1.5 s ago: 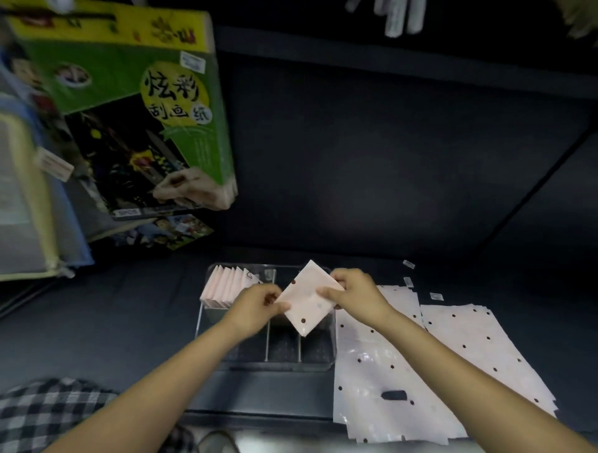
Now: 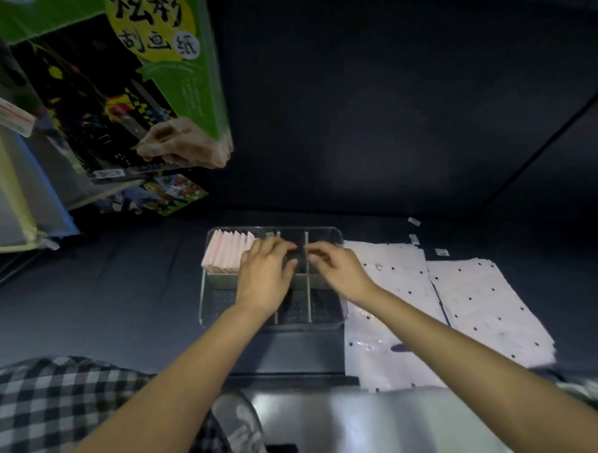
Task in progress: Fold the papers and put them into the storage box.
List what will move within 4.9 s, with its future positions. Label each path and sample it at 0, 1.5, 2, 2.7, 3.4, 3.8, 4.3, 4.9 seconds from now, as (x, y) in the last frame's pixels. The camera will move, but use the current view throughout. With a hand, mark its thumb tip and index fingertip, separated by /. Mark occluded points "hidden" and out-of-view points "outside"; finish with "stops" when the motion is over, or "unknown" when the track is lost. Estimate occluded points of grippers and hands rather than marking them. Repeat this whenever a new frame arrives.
pink polka-dot paper bag: (392, 316) (417, 315) (397, 310) (406, 316) (410, 315) (417, 329) (408, 324) (406, 325)
left hand: (293, 257)/(294, 240) (387, 315)/(393, 297) (399, 393)/(381, 358) (381, 388)/(365, 342) (393, 348)/(392, 323) (389, 331)/(392, 302) (407, 363)/(398, 321) (411, 358)/(398, 331)
right hand: (310, 256)/(302, 246) (437, 278)/(434, 280) (434, 280)/(434, 273) (456, 370)/(450, 345) (448, 333)/(438, 332) (441, 313)/(432, 316) (403, 334)/(397, 311) (455, 355)/(432, 328)

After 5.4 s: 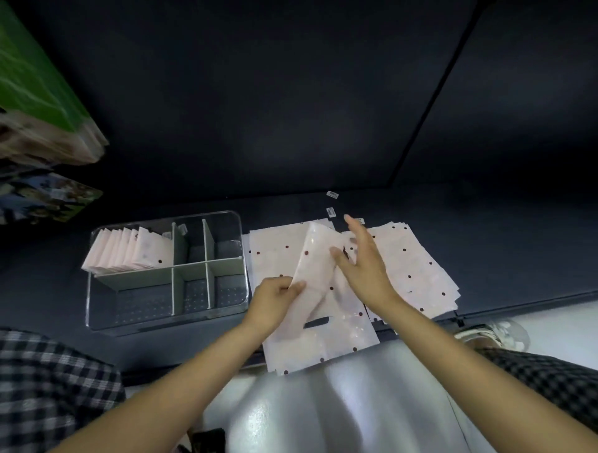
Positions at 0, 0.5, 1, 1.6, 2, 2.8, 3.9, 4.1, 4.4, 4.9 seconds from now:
pink polka-dot paper bag: (310, 273) (260, 304) (206, 280) (162, 230) (167, 240) (161, 246) stops
pink polka-dot paper bag: (322, 332) (322, 332) (322, 332) (322, 332) (322, 332) (322, 332) (299, 303) (302, 304) (303, 286) (296, 275)
left hand: (301, 282)/(293, 303) (257, 280)/(271, 286) (199, 263)/(183, 277) (114, 258)/(104, 234) (117, 264)/(109, 236) (115, 262)/(108, 234) (272, 364)/(286, 348) (275, 361)/(280, 354) (271, 268)/(276, 256) (303, 337)/(297, 296)
right hand: (332, 247)/(342, 215) (272, 280)/(268, 274) (206, 275)/(200, 269) (156, 225)/(163, 221) (137, 233)/(155, 243) (129, 224)/(156, 238) (357, 347)/(352, 343) (355, 341)/(351, 347) (342, 269)/(345, 273) (325, 248)/(326, 234)

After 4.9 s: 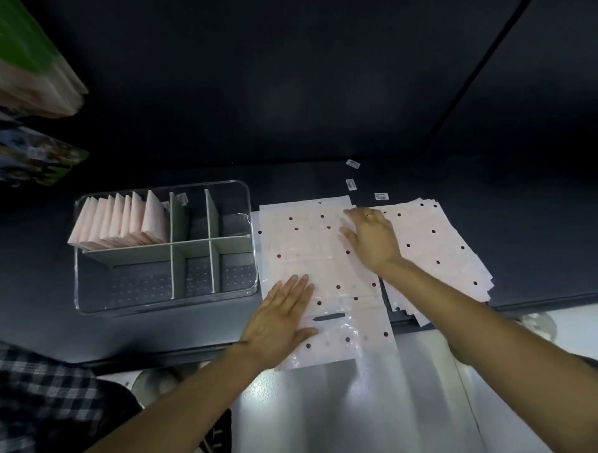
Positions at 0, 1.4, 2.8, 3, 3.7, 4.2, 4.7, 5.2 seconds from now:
pink polka-dot paper bag: (318, 266) (318, 269) (330, 282) (340, 272) (292, 276) (221, 251) (182, 202) (160, 206)
left hand: (317, 326)/(312, 280) (312, 303)/(305, 274) (328, 302)/(323, 277) (325, 278)/(321, 274) (278, 264)/(271, 262) (196, 218)/(204, 212) (132, 219)/(139, 226) (130, 220)/(140, 217)
right hand: (345, 226)/(346, 210) (363, 282)/(349, 280) (382, 282)/(354, 264) (361, 262)/(351, 252) (298, 272)/(298, 271) (212, 249)/(219, 249) (173, 202)/(179, 197) (141, 201)/(157, 215)

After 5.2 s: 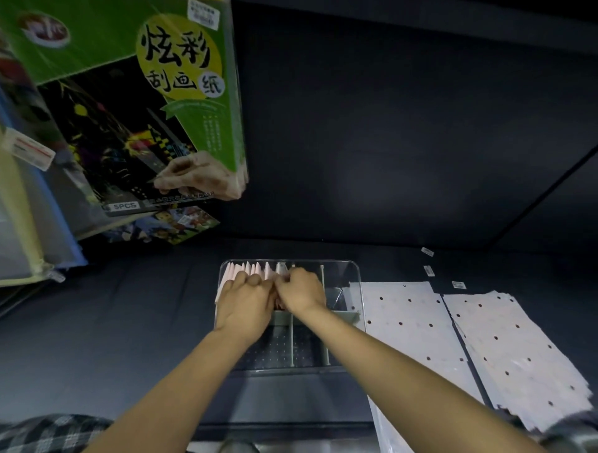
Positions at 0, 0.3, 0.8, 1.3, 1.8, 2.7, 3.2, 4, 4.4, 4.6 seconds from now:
pink polka-dot paper bag: (416, 355) (416, 355) (414, 365) (420, 360) (442, 349) (418, 347) (415, 348) (424, 368) (424, 368) (425, 362)
left hand: (271, 288)/(271, 285) (282, 288)/(280, 277) (414, 424)/(416, 396) (414, 447)/(411, 418) (430, 366)/(436, 344) (405, 431)/(382, 385) (409, 406)/(388, 384) (430, 408)/(419, 362) (433, 411)/(424, 369) (430, 392)/(418, 360)
right hand: (276, 271)/(281, 284) (312, 290)/(307, 288) outside/(455, 401) (487, 429)/(480, 431) (459, 320)/(459, 317) (483, 407)/(474, 386) (463, 390)/(439, 368) (445, 351)/(431, 330) (459, 380)/(444, 353) (470, 384)/(446, 362)

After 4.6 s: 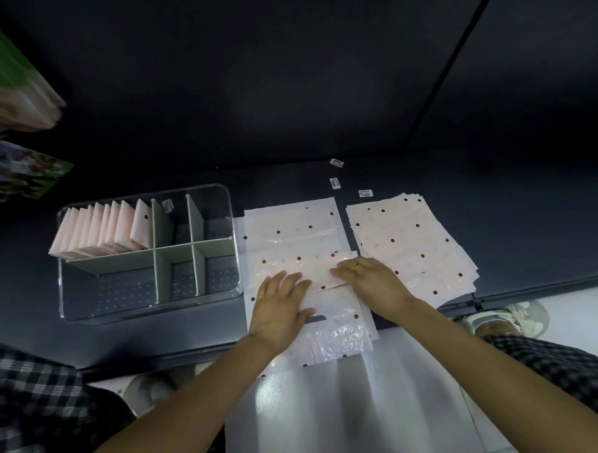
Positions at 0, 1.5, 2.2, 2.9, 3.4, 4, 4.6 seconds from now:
pink polka-dot paper bag: (311, 276) (180, 279) (158, 208) (136, 217) (145, 221) stops
left hand: (314, 303)/(308, 275) (185, 241)/(180, 242) (123, 232)/(125, 225) (117, 236)/(130, 224) (162, 241)/(167, 243) (237, 355)/(276, 320) (254, 299)/(265, 297)
right hand: (359, 288)/(336, 272) (185, 272)/(188, 275) (155, 202)/(165, 193) (129, 207)/(150, 223) (184, 208)/(192, 220) (375, 350)/(353, 319) (375, 275)/(376, 284)

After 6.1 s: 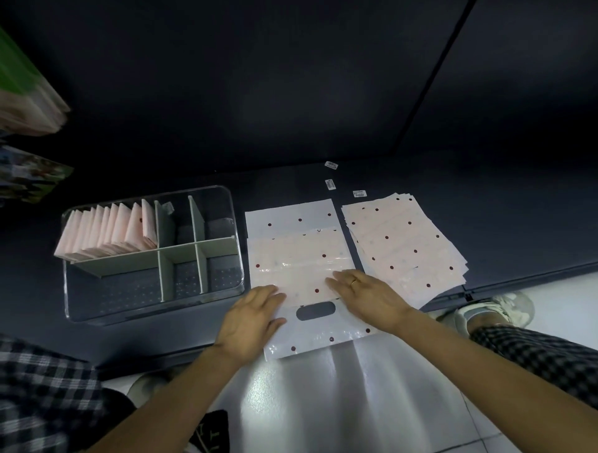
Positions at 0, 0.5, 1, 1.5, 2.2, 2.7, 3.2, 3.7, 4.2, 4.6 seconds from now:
pink polka-dot paper bag: (301, 268) (306, 273) (318, 292) (316, 292) (317, 255) (261, 294) (218, 272) (205, 207) (171, 218) (158, 220)
left hand: (280, 328)/(279, 304) (294, 314)/(297, 286) (282, 285)/(291, 262) (319, 330)/(316, 287) (298, 269)/(292, 288) (261, 272)/(276, 277) (202, 227)/(201, 231) (143, 225)/(144, 216) (118, 229)/(133, 229) (128, 232)/(139, 233)
right hand: (363, 318)/(341, 290) (354, 285)/(340, 283) (360, 278)/(353, 267) (336, 330)/(333, 299) (351, 235)/(362, 202) (264, 272)/(256, 257) (216, 247)/(218, 256) (197, 199)/(194, 198) (168, 204)/(171, 207) (128, 203)/(155, 210)

